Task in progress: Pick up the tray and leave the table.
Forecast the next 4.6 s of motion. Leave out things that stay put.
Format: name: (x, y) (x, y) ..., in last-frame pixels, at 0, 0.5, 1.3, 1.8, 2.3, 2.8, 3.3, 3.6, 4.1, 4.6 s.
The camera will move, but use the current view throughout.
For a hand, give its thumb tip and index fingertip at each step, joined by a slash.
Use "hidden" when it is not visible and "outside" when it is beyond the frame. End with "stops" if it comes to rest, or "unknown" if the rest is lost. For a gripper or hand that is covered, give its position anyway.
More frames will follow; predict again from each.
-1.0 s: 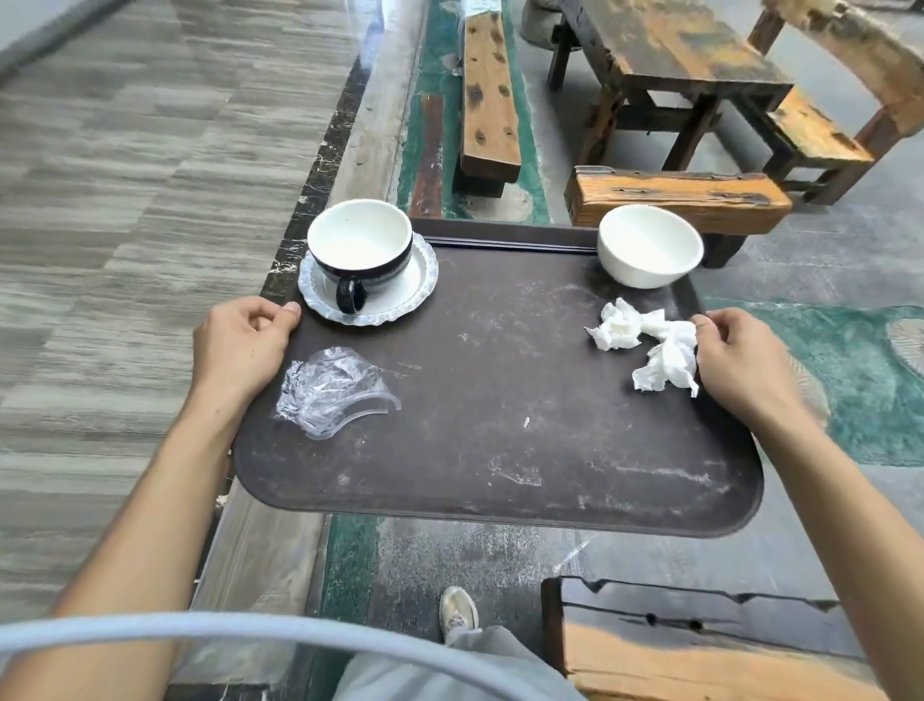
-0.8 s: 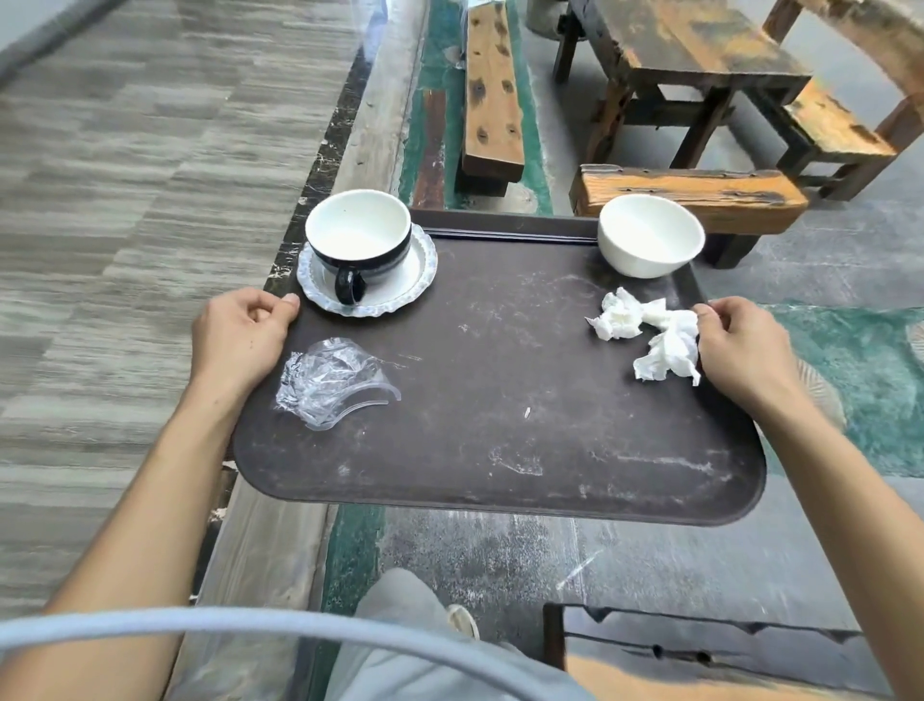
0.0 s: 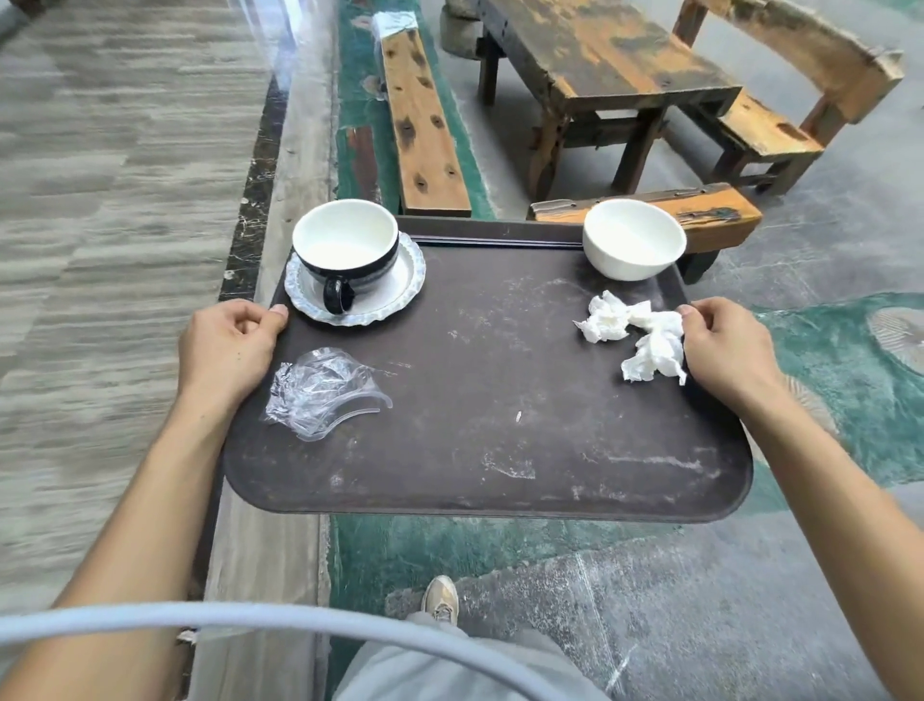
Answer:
dark brown serving tray with dishes and litter: (489, 363) (485, 267) (535, 145) (522, 93) (521, 57) (544, 30) (546, 13) outside outside outside
left hand: (280, 305)/(274, 336) (319, 219)/(314, 243) (414, 108)/(412, 124) (423, 59)/(419, 76) (435, 26)/(432, 37) (464, 8)/(462, 21) outside/(471, 4) outside outside outside
right hand: (687, 305)/(680, 317) (641, 220)/(637, 234) (648, 107)/(647, 124) (623, 66)/(621, 81) (612, 37)/(612, 52) (624, 5)/(623, 18) outside/(618, 3) outside outside outside

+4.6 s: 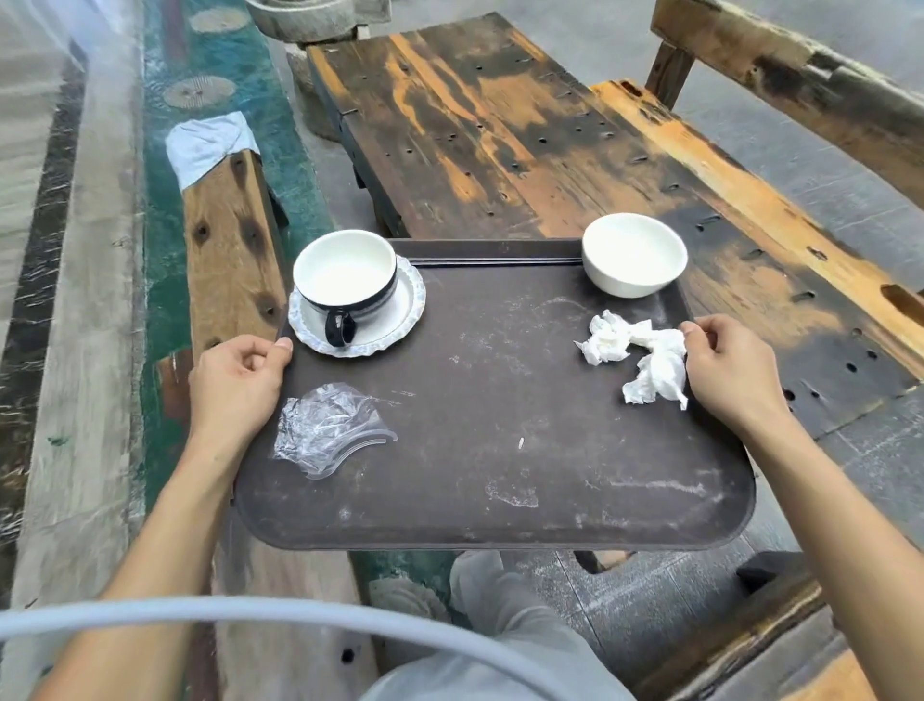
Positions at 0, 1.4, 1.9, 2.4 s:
dark brown serving tray with dishes and litter: (492, 386) (577, 245) (572, 308) (576, 326)
left hand: (285, 338)/(284, 364) (521, 165)/(512, 176) (532, 235)/(522, 241) (535, 251)/(524, 257)
right hand: (691, 323)/(682, 334) (697, 313)/(697, 326) (665, 385)/(665, 396) (662, 402)/(659, 413)

